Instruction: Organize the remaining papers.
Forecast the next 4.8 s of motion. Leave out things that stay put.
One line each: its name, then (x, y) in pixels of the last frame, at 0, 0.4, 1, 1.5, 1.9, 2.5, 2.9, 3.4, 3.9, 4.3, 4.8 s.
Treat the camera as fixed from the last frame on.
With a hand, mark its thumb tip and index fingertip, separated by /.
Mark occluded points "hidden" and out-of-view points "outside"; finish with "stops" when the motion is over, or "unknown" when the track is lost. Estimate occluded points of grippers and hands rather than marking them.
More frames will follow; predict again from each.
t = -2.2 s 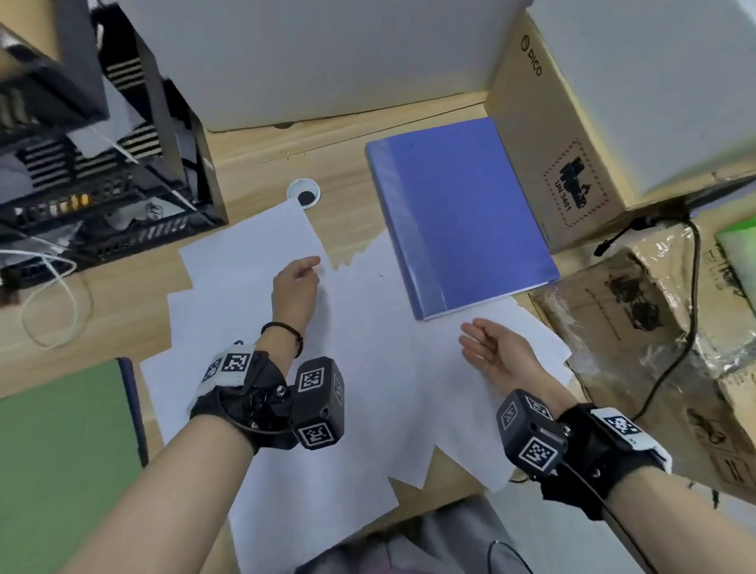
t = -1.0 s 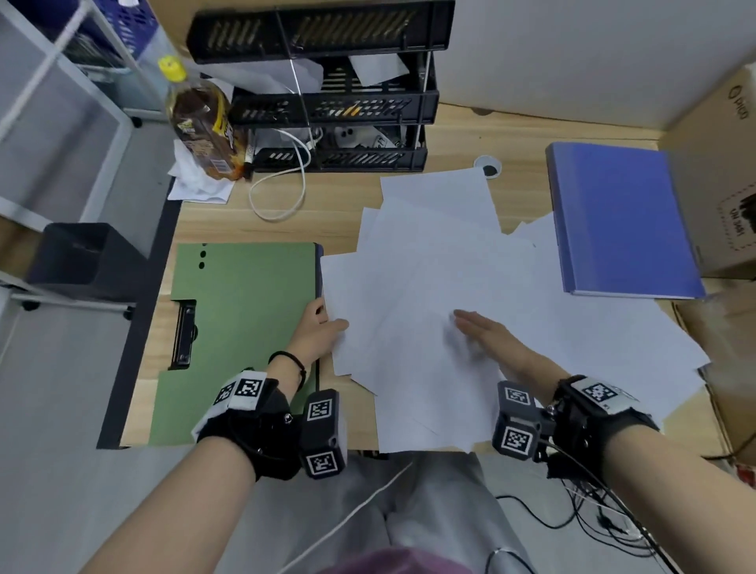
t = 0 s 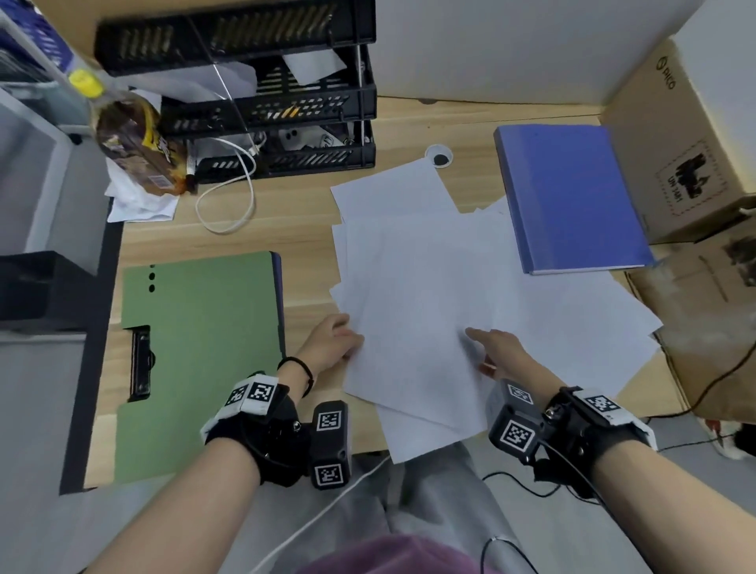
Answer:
stack of white paper sheets: (411, 317) (413, 315) (442, 313) (441, 307) (444, 310) (405, 347) (363, 343) (407, 324) (428, 314) (428, 306) (428, 276)
left hand: (362, 336)/(348, 316) (369, 299)/(368, 290) (409, 283)/(397, 227) (427, 280)/(411, 234) (423, 283)/(413, 231) (376, 314)/(370, 299) (319, 304)/(311, 307) (352, 298)/(349, 291) (355, 291)/(346, 282) (372, 274)/(351, 271) (380, 249)/(370, 243)
right hand: (464, 333)/(478, 339) (471, 337)/(474, 342) (523, 307)/(530, 300) (522, 303)/(523, 293) (513, 315)/(513, 317) (446, 340)/(441, 335) (412, 340)/(406, 342) (460, 340)/(454, 338) (493, 309)/(485, 308) (475, 287)/(462, 284) (470, 281)/(463, 280)

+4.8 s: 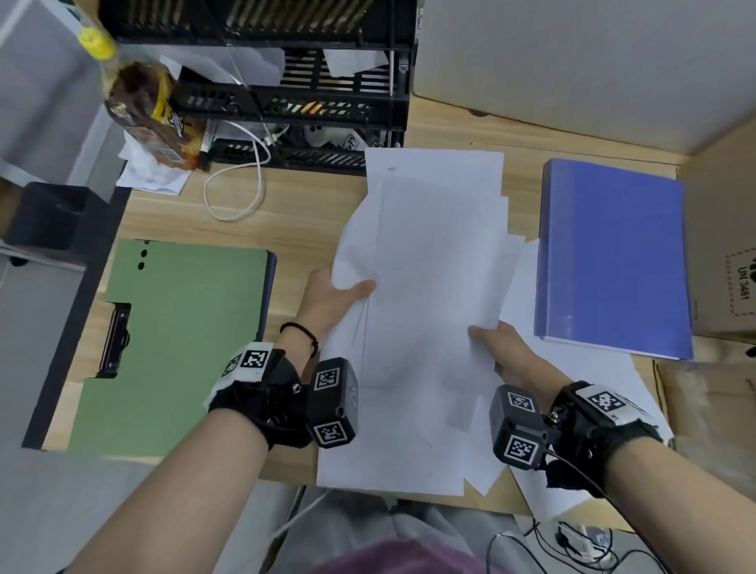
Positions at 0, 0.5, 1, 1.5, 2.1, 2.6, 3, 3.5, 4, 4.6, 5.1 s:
stack of white paper sheets: (423, 320) (344, 340) (258, 390) (249, 392) (240, 407) (248, 419) (260, 400) (336, 314) (476, 255) (470, 261) (471, 331)
left hand: (375, 282)/(367, 270) (279, 295)/(268, 286) (205, 372)/(200, 358) (198, 395)/(193, 379) (166, 397)/(168, 388) (191, 394)/(195, 376) (194, 385)/(200, 363) (270, 288)/(273, 267) (363, 251)/(363, 207) (386, 274)/(379, 232) (433, 311)/(421, 269)
right hand: (470, 331)/(465, 326) (418, 343)/(413, 335) (292, 387)/(294, 384) (321, 348)/(351, 318) (321, 358)/(321, 361) (304, 416)/(301, 420) (309, 384)/(325, 368) (380, 341)/(391, 320) (516, 330)/(539, 310) (556, 307)/(544, 286) (518, 331)/(523, 297)

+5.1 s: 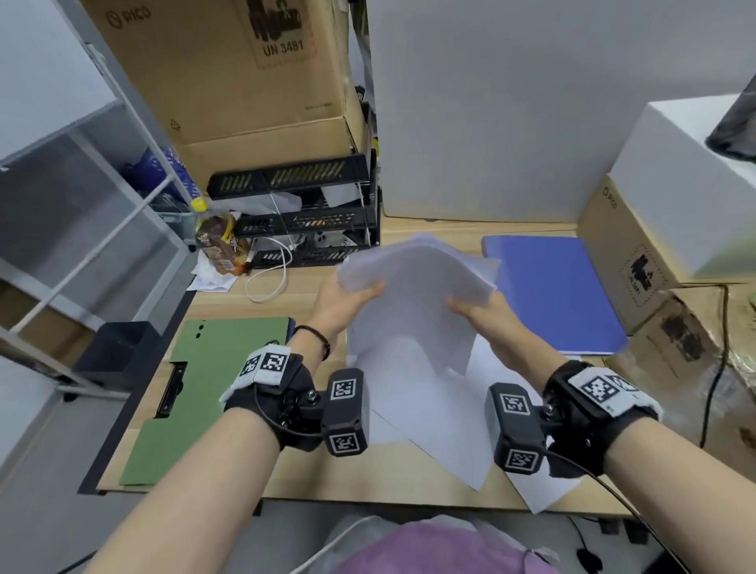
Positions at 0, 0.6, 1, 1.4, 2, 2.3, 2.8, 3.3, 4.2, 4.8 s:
stack of white paper sheets: (416, 302) (405, 300) (402, 307) (396, 283) (410, 339) (400, 339) (409, 299) (410, 293) (409, 320) (419, 305)
left hand: (386, 284)/(377, 265) (363, 285)/(358, 265) (367, 304)/(357, 286) (367, 249)/(348, 225) (368, 292)/(366, 293) (338, 313)/(338, 309) (354, 320)/(346, 292) (343, 314)/(347, 293) (343, 307)/(339, 308) (329, 317)/(323, 316)
right hand: (445, 299)/(446, 280) (430, 305)/(428, 286) (434, 304)/(431, 292) (433, 269)/(421, 267) (468, 322)/(462, 322) (475, 342)/(471, 340) (468, 310)/(457, 295) (472, 289)/(463, 274) (471, 291)/(459, 294) (485, 297)/(476, 303)

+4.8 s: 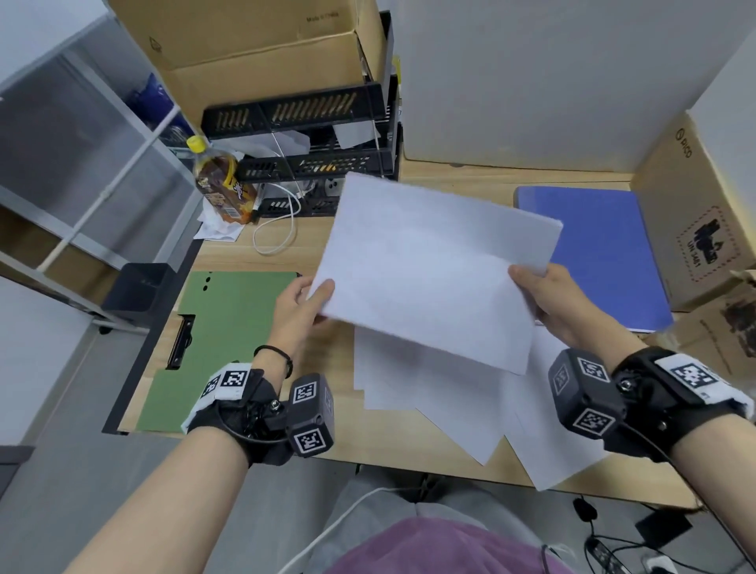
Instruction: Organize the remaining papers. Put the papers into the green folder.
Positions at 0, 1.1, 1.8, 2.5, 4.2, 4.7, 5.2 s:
stack of white paper sheets: (433, 272) (360, 369) (271, 351) (288, 340) (500, 345) (473, 350) (501, 347)
green clipboard folder: (224, 343) (224, 343) (182, 321) (190, 336) (419, 368) (393, 346) (411, 346)
left hand: (332, 282)/(327, 279) (326, 365)/(322, 342) (207, 349)/(211, 335) (187, 341)/(196, 340) (385, 341)/(386, 344) (369, 340)/(377, 338) (374, 338)/(380, 339)
right hand: (511, 267)/(499, 273) (382, 362)/(388, 368) (288, 345)/(291, 349) (300, 341)/(304, 344) (513, 355)/(512, 363) (495, 363)/(487, 363) (514, 361)/(512, 361)

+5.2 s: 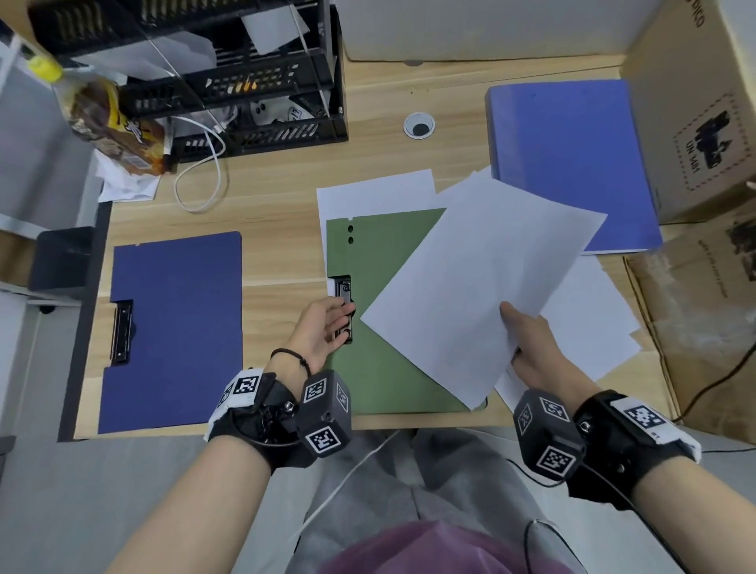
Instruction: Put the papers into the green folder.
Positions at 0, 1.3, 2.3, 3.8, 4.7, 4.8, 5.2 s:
stack of white paper sheets: (482, 290) (291, 289) (431, 298) (385, 302) (377, 299) (378, 300) (383, 304)
green clipboard folder: (384, 308) (250, 354) (297, 328) (301, 312) stops
left hand: (342, 302)/(349, 300) (183, 340)/(187, 326) (322, 317)/(326, 282) (318, 307)/(311, 291) (326, 309)/(312, 296) (326, 308)/(313, 297) (329, 311)/(313, 305)
right hand: (497, 305)/(493, 303) (311, 302)/(310, 309) (458, 301)/(460, 306) (421, 286)/(419, 299) (411, 286)/(415, 299) (411, 289)/(411, 302) (418, 299)/(426, 289)

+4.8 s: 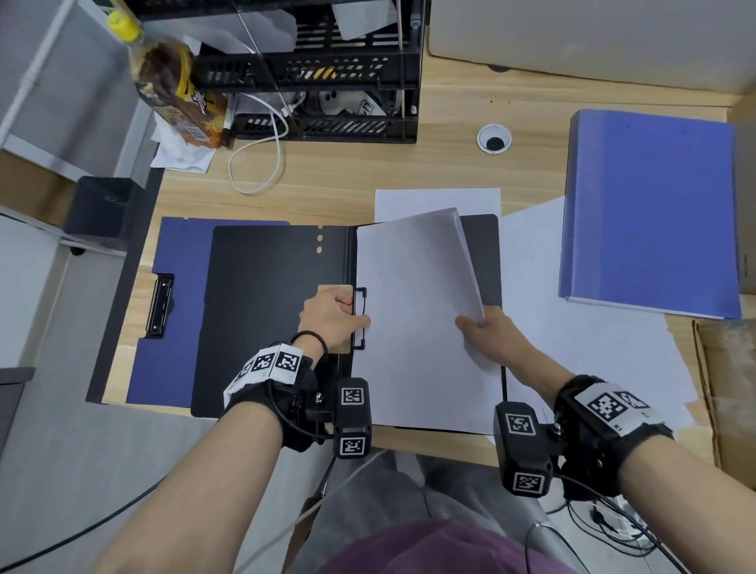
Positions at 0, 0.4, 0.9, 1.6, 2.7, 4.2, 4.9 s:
stack of white paper sheets: (425, 322) (426, 323) (416, 322) (416, 322) (416, 322) (580, 213) (608, 195)
green clipboard folder: (347, 322) (346, 322) (341, 324) (330, 324) (387, 313) (647, 243) (678, 207)
left hand: (368, 318)/(355, 304) (371, 321)/(357, 314) (336, 309)/(343, 307) (197, 342)/(198, 330) (311, 314)/(327, 308) (553, 268)/(562, 240) (587, 274)/(600, 248)
right hand: (463, 317)/(461, 332) (467, 328)/(474, 317) (428, 326)/(420, 329) (343, 318)/(372, 304) (455, 369)/(468, 349) (619, 339)/(593, 323) (650, 310)/(634, 302)

